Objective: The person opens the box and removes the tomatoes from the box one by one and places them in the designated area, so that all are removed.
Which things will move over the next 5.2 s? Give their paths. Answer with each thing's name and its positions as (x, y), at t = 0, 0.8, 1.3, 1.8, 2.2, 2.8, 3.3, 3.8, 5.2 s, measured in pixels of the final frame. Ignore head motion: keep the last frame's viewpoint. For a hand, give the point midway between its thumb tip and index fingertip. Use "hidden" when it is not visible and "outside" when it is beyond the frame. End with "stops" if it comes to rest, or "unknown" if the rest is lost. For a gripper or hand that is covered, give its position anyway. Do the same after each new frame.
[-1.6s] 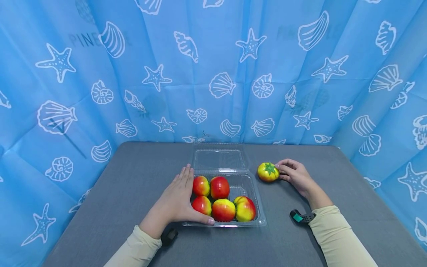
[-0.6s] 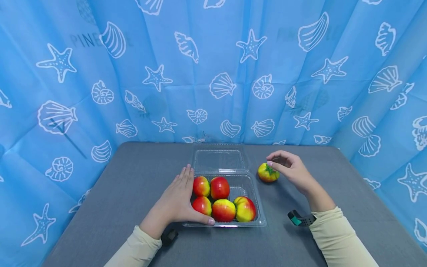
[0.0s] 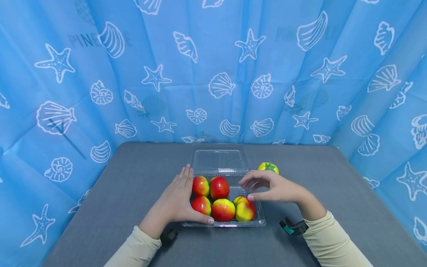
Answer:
yellow-red tomato with green stem: (245, 209) (245, 209) (245, 209) (244, 209) (244, 209) (244, 209) (244, 206) (244, 195) (271, 158)
right hand: (249, 191) (245, 200) (245, 203) (244, 205) (244, 207) (244, 207) (246, 203) (249, 192) (277, 157)

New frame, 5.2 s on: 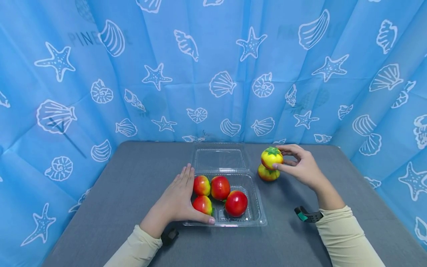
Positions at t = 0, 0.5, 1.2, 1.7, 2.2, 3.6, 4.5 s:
yellow-red tomato with green stem: (272, 158) (281, 156) (292, 158) (291, 162) (290, 166) stops
right hand: (278, 156) (289, 153) (300, 155) (299, 160) (297, 163) (295, 164) (297, 161)

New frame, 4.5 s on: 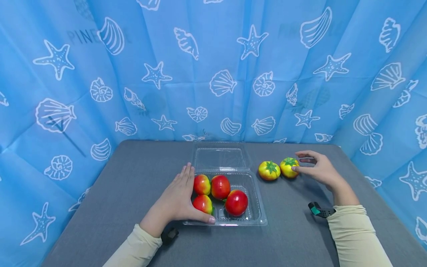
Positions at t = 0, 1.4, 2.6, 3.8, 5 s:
right hand: (297, 160) (279, 162) (258, 176) (245, 187) (241, 196)

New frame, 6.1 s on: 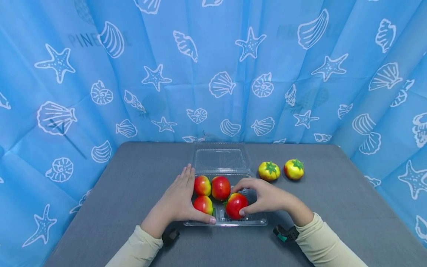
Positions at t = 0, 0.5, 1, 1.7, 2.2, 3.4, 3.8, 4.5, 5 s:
mostly red tomato with green stem: (237, 206) (237, 207) (237, 205) (237, 192) (243, 179) (267, 158) (274, 155) (284, 152) (292, 150)
right hand: (240, 202) (240, 202) (241, 201) (243, 188) (251, 177) (276, 157) (283, 154) (293, 151) (302, 149)

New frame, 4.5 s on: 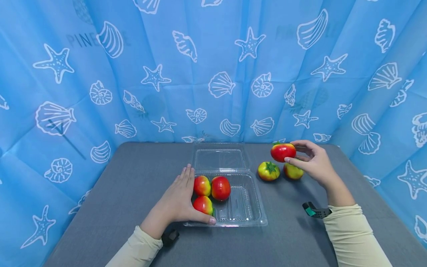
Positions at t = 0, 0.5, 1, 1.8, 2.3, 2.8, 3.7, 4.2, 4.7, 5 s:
mostly red tomato with green stem: (284, 152) (291, 150) (299, 150) (307, 153) (309, 155) (310, 156) (311, 160) (311, 162) stops
right hand: (293, 151) (301, 149) (308, 148) (315, 151) (317, 154) (318, 155) (321, 158) (321, 160) stops

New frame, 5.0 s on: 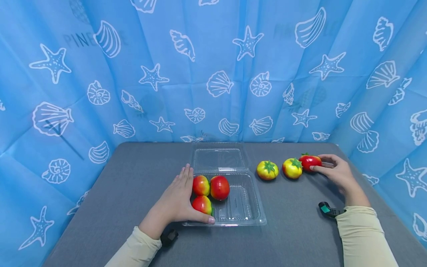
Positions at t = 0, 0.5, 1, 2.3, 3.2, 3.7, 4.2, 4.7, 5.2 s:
right hand: (320, 160) (320, 160) (321, 161) (321, 159) (321, 158) (322, 158) (323, 157) (321, 154) (318, 143)

